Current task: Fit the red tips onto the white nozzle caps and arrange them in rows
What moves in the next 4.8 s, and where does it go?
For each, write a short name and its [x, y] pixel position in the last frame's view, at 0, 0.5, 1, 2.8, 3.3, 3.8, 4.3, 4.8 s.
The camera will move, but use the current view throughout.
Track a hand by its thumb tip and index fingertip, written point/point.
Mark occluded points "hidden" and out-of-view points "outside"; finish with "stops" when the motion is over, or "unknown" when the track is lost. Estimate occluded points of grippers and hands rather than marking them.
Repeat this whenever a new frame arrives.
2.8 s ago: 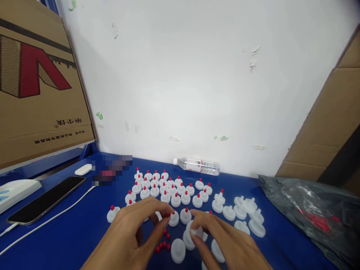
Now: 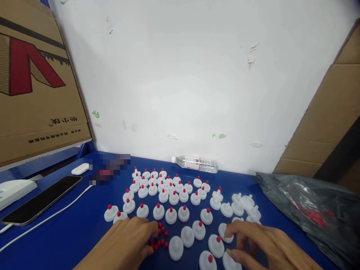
white nozzle cap: [187, 236] [185, 231] [183, 229] hidden hidden [189, 233] [185, 231] [186, 230]
small red tip: hidden hidden hidden [172, 217] [174, 225] [186, 219] [186, 221] [187, 223]
left hand: [146, 244]/[152, 244] [151, 239]/[153, 248] [159, 221]/[158, 227] [172, 215]/[171, 222] [170, 223]/[177, 229] [171, 223]/[171, 236] [144, 236]/[150, 241] [170, 242]/[177, 246]

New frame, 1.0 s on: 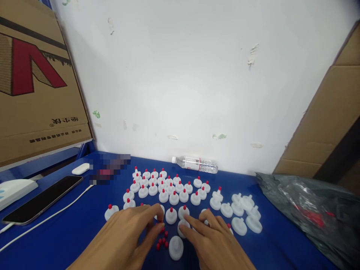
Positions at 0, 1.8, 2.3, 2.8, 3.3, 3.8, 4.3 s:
white nozzle cap: [176, 248] [176, 248] [176, 248] [176, 248] [176, 248] [176, 248] [181, 253]
small red tip: hidden [172, 216] [175, 224] [186, 218] [187, 221] stops
left hand: [160, 221]/[159, 226] [173, 215]/[172, 221] [171, 222]/[178, 229] [171, 223]/[171, 236] [145, 235]/[151, 241] [171, 241]/[177, 246] [174, 245]/[184, 252]

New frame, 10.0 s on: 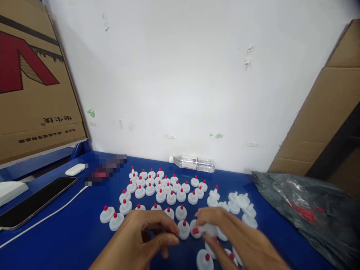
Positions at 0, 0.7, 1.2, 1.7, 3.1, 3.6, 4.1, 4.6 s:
white nozzle cap: [207, 229] [239, 232] stops
white nozzle cap: [250, 221] [249, 220] [249, 224] [227, 210] hidden [225, 220] [253, 235] [253, 235]
white nozzle cap: [250, 211] [250, 211] [250, 211] hidden hidden hidden [249, 210] [244, 205]
small red tip: [195, 231] [242, 226] stops
small red tip: hidden hidden hidden [175, 224] hidden [230, 211] [256, 228] [256, 228]
left hand: [179, 234]/[178, 238] [173, 224]/[171, 228] [175, 224]/[174, 226] [177, 227]/[179, 226] unknown
right hand: [210, 230]/[197, 224] [247, 215]/[244, 211] [258, 222]/[250, 220] [227, 213]/[225, 210] unknown

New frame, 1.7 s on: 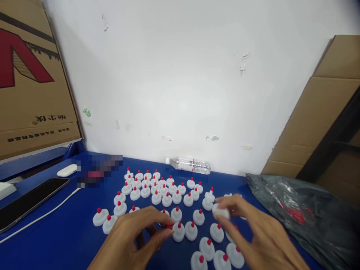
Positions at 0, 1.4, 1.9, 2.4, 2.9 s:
white nozzle cap: [221, 212] hidden [219, 222] [246, 236] [246, 236]
white nozzle cap: hidden hidden hidden [242, 212] [238, 207]
small red tip: [170, 227] hidden [224, 213] [249, 230] [249, 230]

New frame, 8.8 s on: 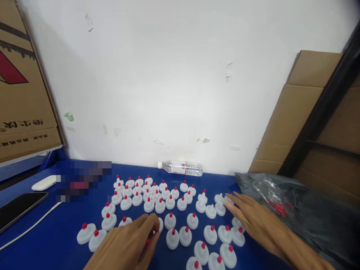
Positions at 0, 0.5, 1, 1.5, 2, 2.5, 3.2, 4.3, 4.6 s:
white nozzle cap: [228, 201] [182, 205] [189, 210] [182, 222] [183, 223] [221, 181] hidden [217, 190] [217, 190]
small red tip: hidden hidden [174, 204] [171, 217] [173, 221] [223, 175] hidden [219, 185] [219, 185]
right hand: [230, 209]/[223, 200] [190, 212]/[181, 202] [191, 216]/[184, 206] [186, 229]/[182, 227] [188, 225]/[178, 227] [225, 184]/[217, 180] [210, 194]/[207, 203] [221, 192]/[218, 192] [220, 194]/[218, 195]

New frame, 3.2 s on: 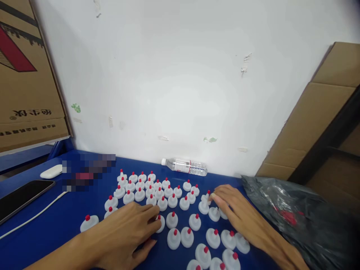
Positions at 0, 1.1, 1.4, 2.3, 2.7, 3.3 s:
white nozzle cap: [224, 202] [224, 202] [223, 202] [222, 191] [218, 190] [204, 226]
left hand: [149, 241]/[154, 239] [147, 250]/[150, 245] [148, 244]/[148, 250] [144, 248]/[147, 245] [155, 239]/[153, 242] [159, 233]/[171, 232]
right hand: [216, 197]/[212, 206] [226, 195]/[223, 195] [226, 196]/[223, 197] [225, 191]/[223, 191] [219, 196]/[215, 188] [200, 230]/[198, 222]

